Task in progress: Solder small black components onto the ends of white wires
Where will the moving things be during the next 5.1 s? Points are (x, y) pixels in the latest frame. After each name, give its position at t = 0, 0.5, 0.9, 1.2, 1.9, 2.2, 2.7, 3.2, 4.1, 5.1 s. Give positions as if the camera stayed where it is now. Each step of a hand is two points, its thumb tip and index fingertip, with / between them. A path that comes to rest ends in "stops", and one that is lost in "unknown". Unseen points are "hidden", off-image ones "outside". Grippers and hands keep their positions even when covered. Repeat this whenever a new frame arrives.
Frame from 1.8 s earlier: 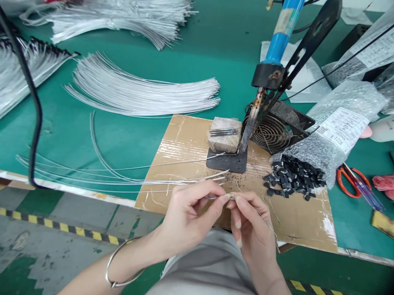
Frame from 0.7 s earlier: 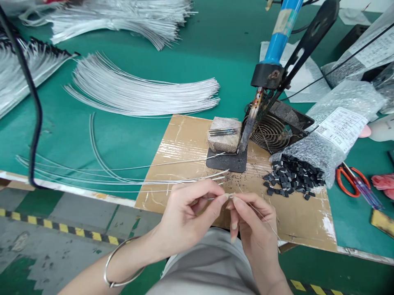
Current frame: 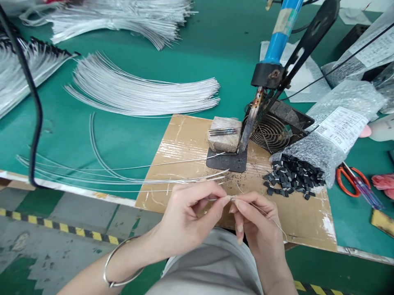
pair of white wires: (142, 182) (141, 181) (141, 182) (138, 180) (131, 171) (125, 172) stops
pair of white wires: hidden hidden hidden hidden hidden hidden hidden (142, 112) (118, 122) (144, 168)
thin solder wire: (266, 215) (265, 214) (261, 219) (265, 214) (299, 206) (298, 208) (297, 209) (296, 209) (293, 213) (263, 221)
left hand: (225, 197)/(225, 208) (225, 195)/(225, 207) (223, 196)/(226, 205) (221, 197)/(230, 202) (211, 171)/(213, 171) (190, 142)/(194, 141) (182, 107)/(185, 111) (192, 109)/(193, 113) (190, 146)/(186, 151) (215, 202)/(219, 207)
right hand: (239, 202)/(235, 204) (238, 200)/(233, 201) (239, 200)/(232, 201) (258, 197)/(246, 194) (307, 203)/(289, 198) (306, 202)/(288, 199) (297, 200)/(282, 200) (295, 202)/(280, 201) (281, 204)/(270, 205) (232, 206)/(232, 215)

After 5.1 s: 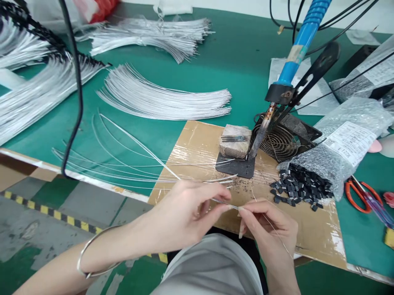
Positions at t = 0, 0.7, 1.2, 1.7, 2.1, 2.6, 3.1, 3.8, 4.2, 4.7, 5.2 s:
pair of white wires: (165, 166) (162, 165) (160, 167) (161, 166) (162, 166) (162, 167) (159, 173) stops
thin solder wire: (271, 225) (273, 224) (271, 221) (273, 221) (273, 220) (272, 222) (272, 221) (273, 222) (279, 221) (275, 220) (274, 221)
left hand: (225, 203)/(228, 208) (236, 202)/(232, 211) (237, 198)/(233, 207) (238, 201)/(232, 213) (239, 200)/(233, 212) (236, 200)/(235, 210) (238, 198)/(236, 207) (235, 199)/(233, 210) (236, 201)/(233, 213) (236, 197)/(235, 208) (236, 200)/(238, 209)
right hand: (241, 208)/(241, 216) (248, 204)/(243, 207) (247, 204)/(242, 198) (249, 205)/(242, 204) (250, 204)/(242, 204) (248, 203)/(242, 202) (253, 205)/(243, 198) (249, 205)/(243, 205) (250, 207)/(245, 210) (250, 203)/(243, 202) (251, 203)/(243, 204)

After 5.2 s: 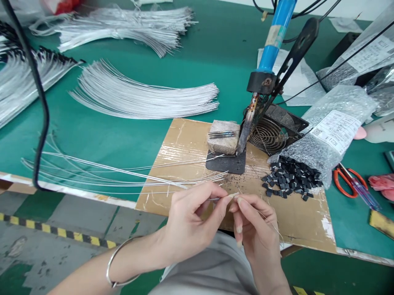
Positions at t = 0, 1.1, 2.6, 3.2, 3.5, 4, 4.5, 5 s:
pair of white wires: (137, 175) (140, 164) hidden hidden hidden hidden hidden hidden
pair of white wires: hidden hidden (141, 114) (139, 154) (143, 166) (150, 170) (159, 160) (142, 163)
thin solder wire: (263, 217) (299, 209) (295, 210) (276, 217) (272, 228) (267, 225) (271, 221) (265, 218)
left hand: (226, 199)/(227, 207) (215, 184)/(221, 185) (184, 107)/(183, 111) (198, 188)/(191, 198) (209, 194)/(205, 205) (216, 203)/(219, 209) (231, 196)/(225, 209) (230, 190)/(226, 203)
right hand: (241, 200)/(233, 201) (310, 200)/(290, 192) (293, 201)/(279, 199) (258, 206)/(253, 202) (239, 207)/(239, 212) (233, 208)/(232, 213) (247, 198)/(241, 205) (240, 197)/(234, 192)

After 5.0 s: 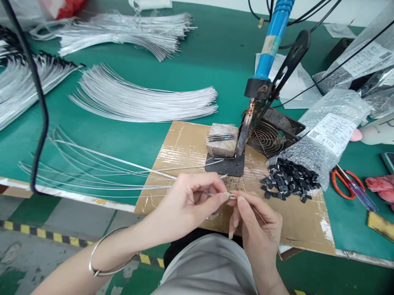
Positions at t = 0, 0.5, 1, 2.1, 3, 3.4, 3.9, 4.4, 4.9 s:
pair of white wires: (142, 167) (142, 167) (143, 165) (143, 169) (143, 174) stops
left hand: (229, 193)/(225, 206) (226, 196)/(225, 209) (224, 201)/(223, 214) (224, 198)/(225, 210) (226, 201)/(227, 211) (230, 199)/(227, 210) (226, 200)/(226, 212) (225, 201)/(225, 214) (227, 200)/(227, 209)
right hand: (239, 200)/(233, 194) (238, 203)/(234, 202) (239, 205)/(235, 208) (239, 202)/(234, 204) (242, 203)/(235, 207) (242, 203)/(234, 197) (240, 206)/(235, 206) (239, 204)/(234, 208) (240, 204)/(235, 205)

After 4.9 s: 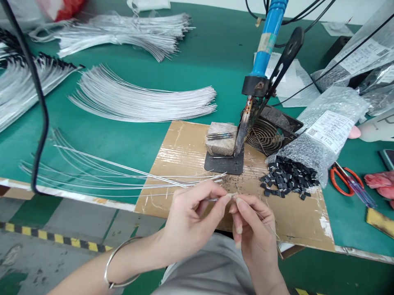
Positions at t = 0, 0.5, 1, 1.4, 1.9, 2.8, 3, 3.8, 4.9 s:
pair of white wires: (143, 173) (141, 182) (135, 177) hidden hidden hidden hidden hidden hidden
pair of white wires: hidden hidden hidden hidden (139, 116) (119, 145) (132, 161) (141, 176) (152, 173)
single white wire: hidden hidden hidden hidden hidden (117, 141) (134, 159) (141, 172) (147, 158)
thin solder wire: (262, 220) (278, 206) (294, 207) (294, 207) (293, 206) (286, 208) (278, 212) (260, 221) (262, 221)
left hand: (225, 197)/(226, 206) (221, 200)/(231, 201) (210, 179)/(214, 177) (188, 121)/(190, 121) (182, 109)/(183, 114) (181, 141)/(179, 147) (189, 175)/(192, 182) (206, 195)/(209, 200) (224, 206)/(221, 217)
right hand: (239, 201)/(234, 202) (283, 196)/(265, 192) (302, 199)/(286, 194) (299, 198)/(283, 194) (296, 197)/(281, 195) (283, 201)/(274, 199) (256, 195)/(256, 188) (230, 200)/(228, 197) (241, 203)/(233, 204)

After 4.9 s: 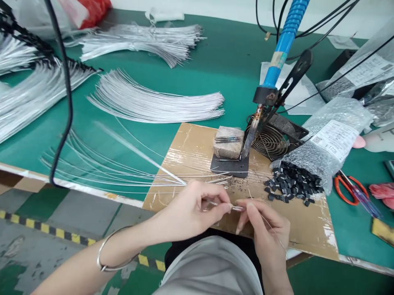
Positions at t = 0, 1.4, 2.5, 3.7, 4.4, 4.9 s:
pair of white wires: (165, 170) (154, 172) (154, 172) (153, 177) (155, 174) (155, 174)
left hand: (231, 206)/(227, 217) (233, 200)/(231, 211) (230, 202)/(227, 213) (230, 198)/(230, 207) (229, 201)/(228, 211) (229, 200)/(229, 211)

